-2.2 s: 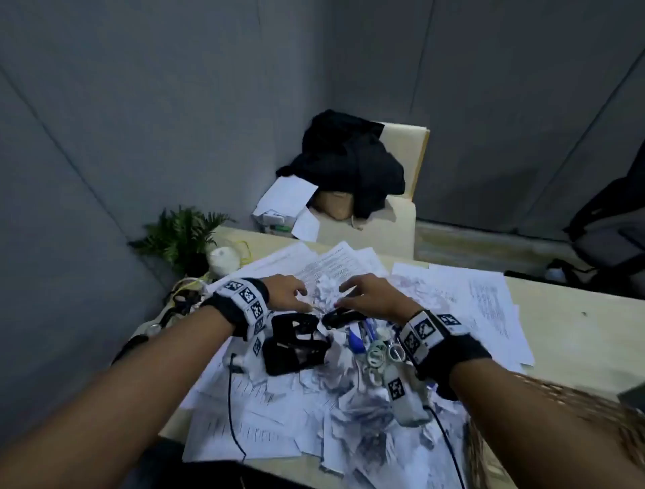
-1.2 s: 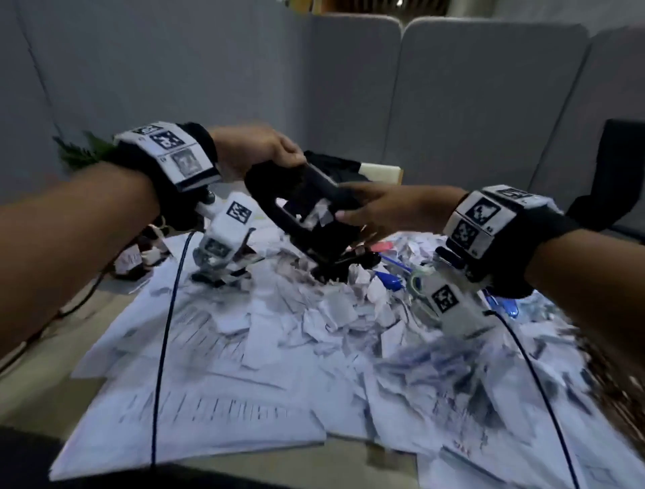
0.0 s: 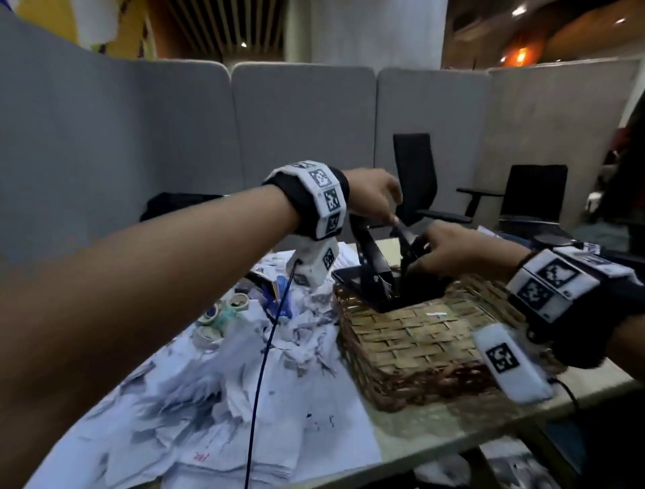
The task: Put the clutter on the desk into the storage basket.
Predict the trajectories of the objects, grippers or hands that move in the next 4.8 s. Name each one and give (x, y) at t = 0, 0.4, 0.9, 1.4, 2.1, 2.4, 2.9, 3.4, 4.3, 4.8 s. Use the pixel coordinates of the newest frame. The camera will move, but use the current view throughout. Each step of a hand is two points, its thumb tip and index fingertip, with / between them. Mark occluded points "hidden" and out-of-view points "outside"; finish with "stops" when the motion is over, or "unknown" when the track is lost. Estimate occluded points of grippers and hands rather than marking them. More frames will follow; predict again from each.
black hole punch: (388, 267) (394, 319) (405, 312) (394, 307) stops
grey hole punch: outside outside outside outside outside outside (34, 252) (378, 226) (451, 302) (445, 296)
left hand: (396, 221)/(395, 204) (405, 290)/(397, 262) (316, 263)/(310, 262) (184, 247)/(190, 246) (8, 315)/outside outside/(3, 279) (57, 222)/(52, 203) (361, 184)/(380, 206) (431, 281)/(424, 266) (381, 241)/(369, 247)
right hand: (405, 272)/(416, 268) (405, 310)/(402, 304) (418, 273)/(406, 269) (269, 255)/(255, 246) (143, 317)/(141, 305) (100, 309)/(95, 291) (79, 284)/(86, 228) (376, 215)/(381, 214) (447, 285)/(472, 280) (421, 247)/(423, 243)

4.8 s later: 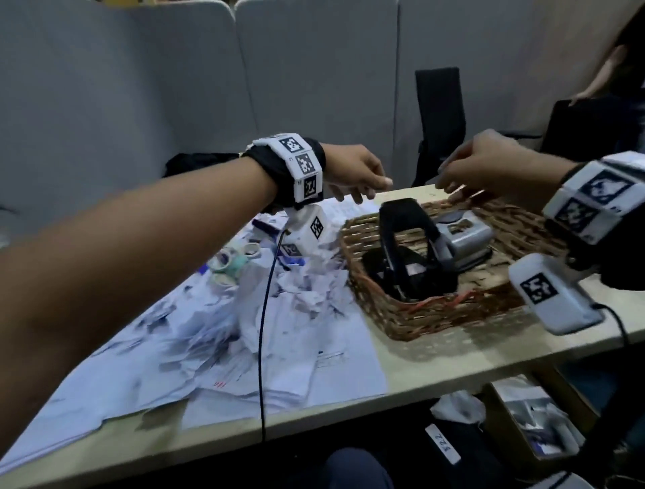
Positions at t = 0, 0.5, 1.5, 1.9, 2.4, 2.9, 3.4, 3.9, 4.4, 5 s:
black stapler: (172, 264) (172, 264) (190, 250) (154, 206) (315, 172) (494, 258) hidden hidden hidden hidden
red stapler: (194, 239) (194, 239) (194, 239) (194, 239) (194, 239) (194, 239) (194, 239) (194, 239) (206, 233) (196, 203)
black stapler: (266, 229) (266, 229) (266, 229) (266, 229) (266, 229) (266, 229) (266, 229) (266, 229) (253, 229) (246, 216)
left hand: (393, 182)/(381, 191) (167, 203)/(169, 209) (181, 259)/(167, 253) (158, 196)/(156, 189) (321, 148)/(311, 166) (454, 265)/(458, 254) (339, 197)/(342, 201) (204, 243)/(211, 243) (193, 249)/(191, 242) (186, 208)/(179, 223)
right hand: (438, 186)/(440, 183) (222, 194)/(224, 198) (205, 215)/(205, 213) (182, 219)/(157, 176) (319, 173)/(319, 158) (508, 268)/(497, 252) (357, 183)/(353, 186) (234, 239)/(229, 238) (260, 226)/(259, 223) (254, 214)/(261, 214)

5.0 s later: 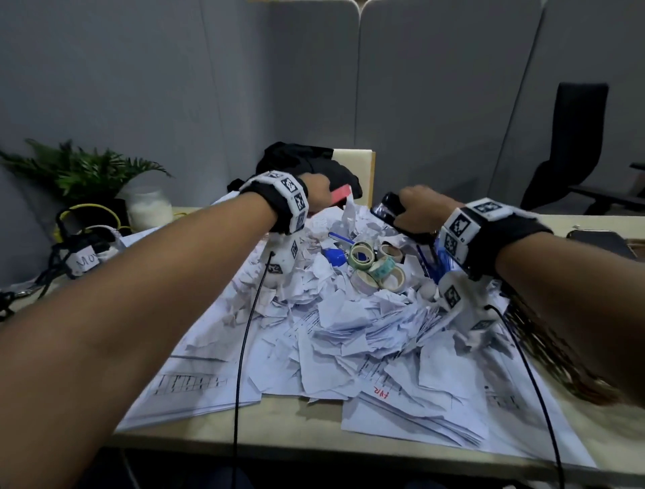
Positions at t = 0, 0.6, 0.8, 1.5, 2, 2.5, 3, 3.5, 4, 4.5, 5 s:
red stapler: (340, 194) (391, 180) (486, 184) outside outside outside outside hidden hidden hidden hidden
black stapler: (395, 216) (479, 188) (587, 183) outside outside outside outside hidden hidden hidden hidden
translucent blue stapler: (435, 262) (435, 262) (435, 262) (435, 262) (435, 262) (435, 262) (435, 262) (435, 262) (440, 269) (431, 238) (402, 216)
left hand: (330, 197)/(318, 210) (392, 165)/(384, 181) (496, 164)/(471, 186) outside outside outside outside (425, 211)/(426, 215) (346, 216)/(355, 220) (350, 248)/(358, 243) (329, 260)/(338, 246)
right hand: (398, 215)/(404, 216) (469, 186)/(463, 183) (594, 203)/(571, 181) outside outside outside outside (475, 209)/(452, 210) (448, 269)/(418, 260) (440, 244)/(423, 229) (415, 217)/(394, 204)

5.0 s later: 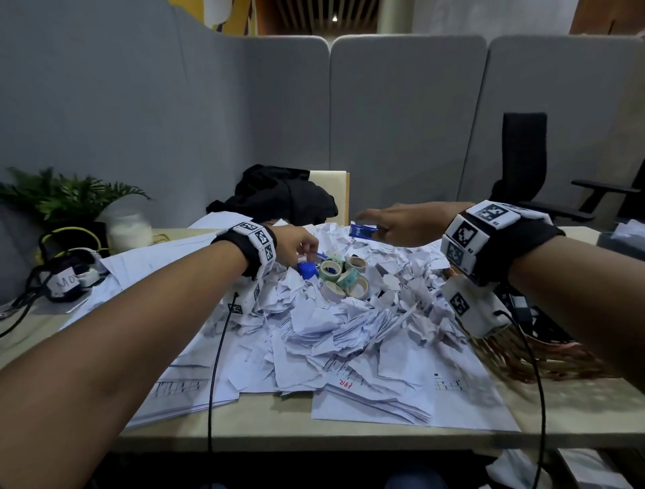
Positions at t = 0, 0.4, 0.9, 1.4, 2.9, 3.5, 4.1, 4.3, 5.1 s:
translucent blue stapler: (365, 231) (361, 231) (374, 226) (515, 234) hidden hidden hidden hidden hidden
blue and white stapler: (306, 268) (312, 258) (309, 215) (409, 180) (607, 324) (599, 323) stops
left hand: (302, 273)/(310, 260) (311, 264)/(318, 252) (297, 188)/(307, 186) (405, 133)/(409, 130) (582, 335)/(591, 288) (447, 260)/(429, 259) (308, 250)/(304, 252) (328, 273)/(333, 271) (341, 238)/(340, 245)
right hand: (374, 231)/(357, 220) (371, 232)/(354, 222) (371, 212)/(359, 215) (518, 218)/(514, 241) (571, 244)/(563, 238) (453, 213)/(443, 220) (356, 256)/(344, 258) (351, 264)/(344, 266) (356, 253)/(359, 246)

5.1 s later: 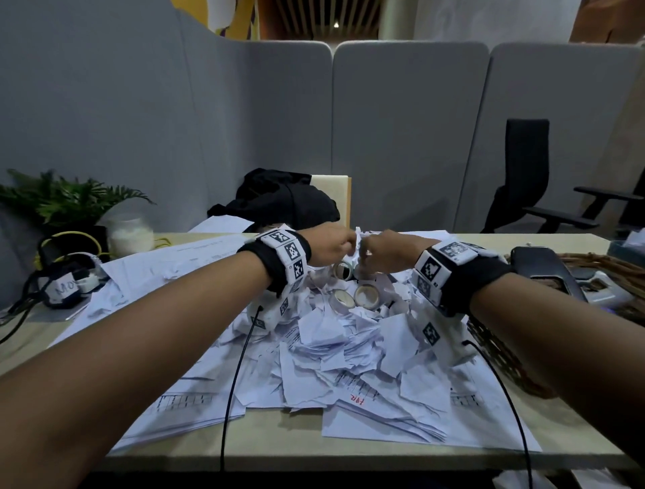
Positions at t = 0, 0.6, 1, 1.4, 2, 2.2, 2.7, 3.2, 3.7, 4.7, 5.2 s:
brownish tape roll: (366, 264) (401, 246) (428, 232) (459, 217) (486, 280) (494, 300) hidden hidden hidden hidden hidden
left hand: (349, 245)/(348, 251) (355, 242)/(337, 240) (354, 268)/(352, 257) (437, 249)/(417, 249) (491, 282)/(479, 261) (457, 256)/(454, 239) (363, 283)/(361, 281) (344, 301)/(354, 282) (343, 293)/(342, 285) (453, 241)/(446, 240) (347, 273)/(357, 269)
right hand: (364, 260)/(366, 253) (378, 256)/(393, 237) (381, 250)/(375, 257) (463, 231)/(454, 231) (541, 226)/(517, 215) (496, 237)/(482, 219) (409, 251)/(393, 255) (394, 264)/(383, 267) (369, 295)/(373, 285) (492, 240)/(485, 238) (368, 264)/(366, 259)

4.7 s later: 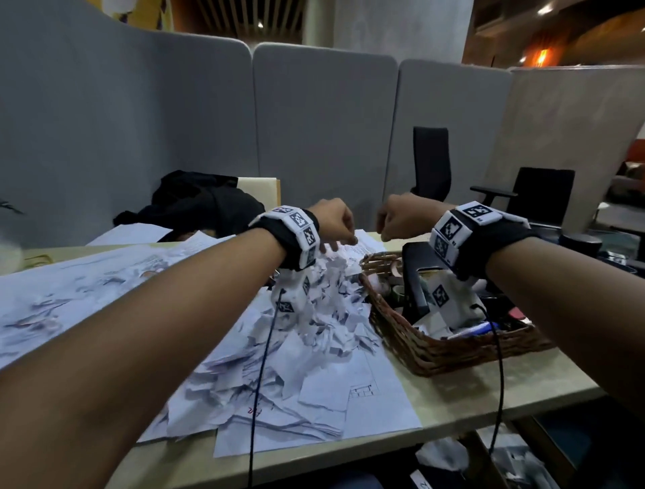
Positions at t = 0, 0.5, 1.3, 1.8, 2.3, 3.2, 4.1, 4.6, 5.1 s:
black stapler with orange label: (269, 280) (269, 280) (278, 241) (241, 230) (294, 207) (482, 250) (492, 311) hidden hidden
left hand: (354, 241)/(349, 239) (256, 279)/(267, 274) (210, 233)/(226, 237) (139, 267)/(153, 264) (161, 254)/(146, 261) (429, 266)/(421, 247) (411, 240)/(400, 234) (234, 245)/(230, 244) (215, 268)/(212, 268)
right hand: (386, 238)/(381, 236) (274, 268)/(275, 263) (268, 226)/(293, 235) (239, 198)/(249, 186) (294, 174)/(297, 165) (493, 218)/(496, 225) (467, 259)/(465, 269) (320, 234)/(320, 243) (326, 255)/(316, 259)

